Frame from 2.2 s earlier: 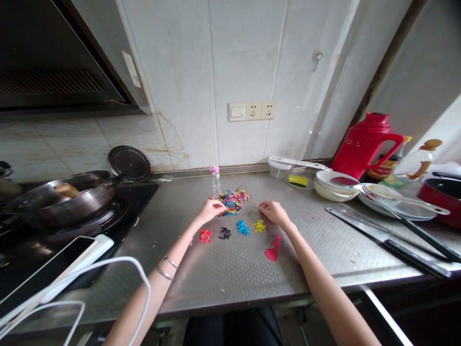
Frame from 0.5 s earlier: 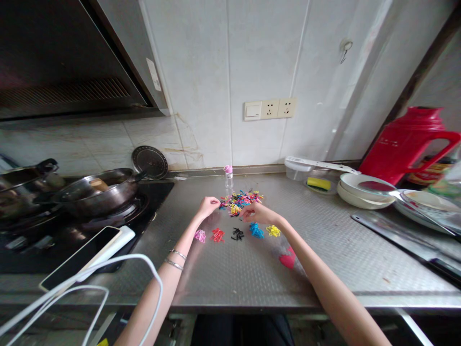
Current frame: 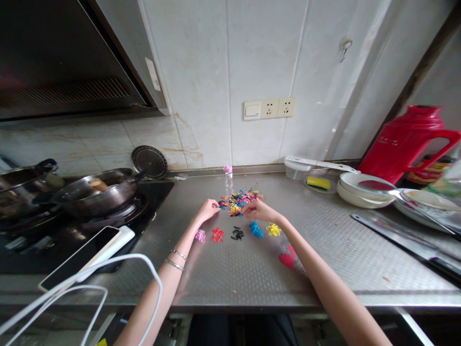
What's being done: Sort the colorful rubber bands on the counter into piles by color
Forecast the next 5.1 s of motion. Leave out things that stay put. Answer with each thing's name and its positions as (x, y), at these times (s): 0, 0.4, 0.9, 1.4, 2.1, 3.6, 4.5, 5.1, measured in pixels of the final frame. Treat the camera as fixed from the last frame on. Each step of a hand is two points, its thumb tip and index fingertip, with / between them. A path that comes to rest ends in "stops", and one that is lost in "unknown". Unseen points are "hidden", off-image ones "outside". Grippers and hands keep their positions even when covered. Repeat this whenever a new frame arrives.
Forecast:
black rubber band: (219, 209) (218, 206) (237, 227) hidden hidden hidden hidden hidden
left hand: (220, 209)/(219, 209) (220, 206)/(220, 207) (236, 227)/(237, 229) (234, 214)/(234, 217) (231, 209)/(230, 212) (224, 208)/(222, 207) (221, 207)/(221, 207) (220, 204)/(222, 205)
right hand: (246, 216)/(242, 215) (256, 206)/(251, 205) (259, 209)/(253, 208) (254, 209)/(252, 210) (253, 206)/(252, 208) (256, 207)/(253, 207) stops

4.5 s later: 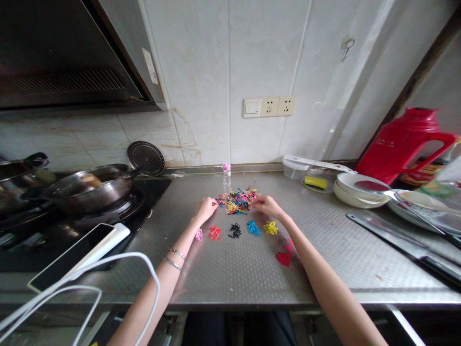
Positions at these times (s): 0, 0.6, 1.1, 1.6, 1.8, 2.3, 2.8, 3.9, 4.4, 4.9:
blue rubber band: (218, 204) (218, 203) (235, 206) (251, 222) hidden hidden hidden hidden hidden hidden
left hand: (219, 205)/(219, 205) (218, 202)/(220, 203) (235, 206)/(236, 207) (248, 225)/(252, 219) (244, 221)/(247, 216) (231, 210)/(232, 209) (233, 212)/(234, 213) (237, 214)/(238, 215) (235, 211)/(236, 214) (235, 207)/(236, 210)
right hand: (255, 206)/(252, 206) (255, 206)/(252, 206) (256, 206)/(253, 206) (255, 207)/(251, 207) (251, 211)/(248, 210) (248, 214)/(244, 212) (250, 210)/(244, 209) (258, 210)/(253, 209) stops

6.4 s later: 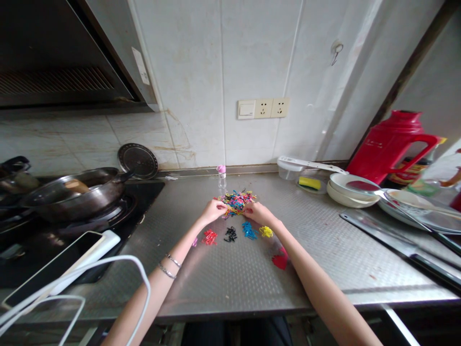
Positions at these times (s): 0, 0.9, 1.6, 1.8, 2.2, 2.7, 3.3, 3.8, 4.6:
yellow rubber band: (240, 211) (268, 217) (268, 222) hidden hidden hidden hidden hidden hidden
blue rubber band: hidden hidden (230, 211) (230, 211) (240, 218) (247, 225) hidden hidden hidden
pink rubber band: hidden hidden hidden hidden hidden hidden hidden (248, 203) (185, 235)
left hand: (227, 209)/(229, 210) (230, 215)/(230, 216) (229, 213)/(229, 215) (230, 211)/(230, 213) (240, 219)/(240, 222) (246, 225)/(246, 227) (226, 207)/(227, 209) (209, 201)/(210, 202) (204, 201)/(205, 202)
right hand: (244, 213)/(243, 214) (270, 219)/(269, 221) (271, 221)/(269, 221) (271, 220)/(270, 222) (272, 220)/(270, 222) (272, 219)/(269, 220) (250, 209)/(246, 204) (252, 205)/(247, 202) (192, 236)/(186, 234)

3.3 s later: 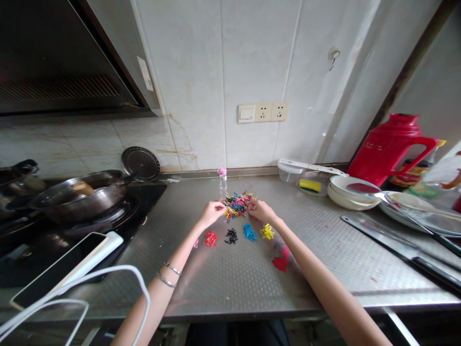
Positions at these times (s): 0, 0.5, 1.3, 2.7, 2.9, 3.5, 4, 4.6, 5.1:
pink rubber band: hidden (249, 205) (187, 237) hidden hidden hidden hidden hidden hidden
black rubber band: hidden hidden hidden (212, 205) (212, 205) (215, 205) (228, 233) hidden hidden
left hand: (227, 209)/(227, 211) (210, 203)/(211, 204) (205, 203)/(206, 204) (210, 207)/(212, 209) (209, 206)/(211, 208) (214, 207)/(215, 208) (227, 235)/(229, 236) (223, 216)/(224, 217) (209, 207)/(210, 207)
right hand: (251, 211)/(247, 206) (252, 207)/(248, 204) (194, 238)/(187, 235) (251, 205)/(248, 204) (252, 206)/(248, 204) (254, 206)/(249, 206) (250, 210)/(245, 206) (246, 211)/(242, 210) (242, 213)/(237, 210)

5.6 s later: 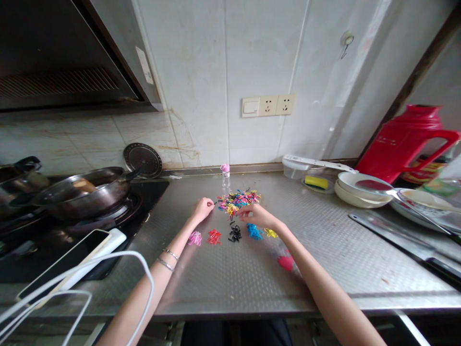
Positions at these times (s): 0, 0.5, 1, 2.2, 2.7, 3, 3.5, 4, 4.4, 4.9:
black rubber band: hidden hidden hidden hidden hidden (242, 212) (233, 226) hidden hidden hidden
black rubber band: hidden hidden hidden hidden hidden hidden hidden (226, 213) (225, 213) (235, 229)
left hand: (214, 206)/(214, 207) (226, 213)/(227, 213) (233, 223)/(234, 223) (231, 219)/(232, 218) (232, 216)/(229, 216) (229, 213)/(228, 215) (227, 214)/(227, 214) (226, 214)/(227, 216) (226, 214)/(227, 216) (234, 229)/(236, 229)
right hand: (244, 219)/(235, 217) (254, 210)/(247, 209) (247, 213)/(246, 212) (242, 215)/(239, 216) (246, 214)/(242, 213) (246, 214)/(242, 212) (239, 227)/(233, 225) (249, 212)/(243, 212) (250, 213)/(244, 212) (246, 217)/(243, 216)

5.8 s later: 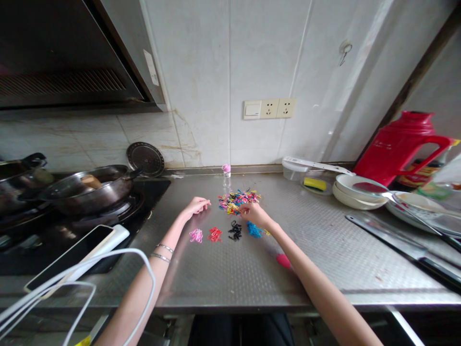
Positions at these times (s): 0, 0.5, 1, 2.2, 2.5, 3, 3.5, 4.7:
pink rubber band: (240, 209) (192, 232) hidden hidden hidden hidden hidden hidden
left hand: (210, 201)/(211, 206) (210, 202)/(210, 207) (228, 217)/(226, 217) (198, 225)/(199, 221) (212, 206)/(213, 205) (219, 200)/(220, 199) (219, 200)/(219, 202) (232, 210)/(232, 214)
right hand: (243, 215)/(237, 213) (197, 231)/(192, 232) (255, 205)/(251, 203) (267, 207)/(263, 206) (267, 208)/(263, 207) (265, 208)/(263, 207) (265, 208)/(262, 207) (259, 201)/(259, 201)

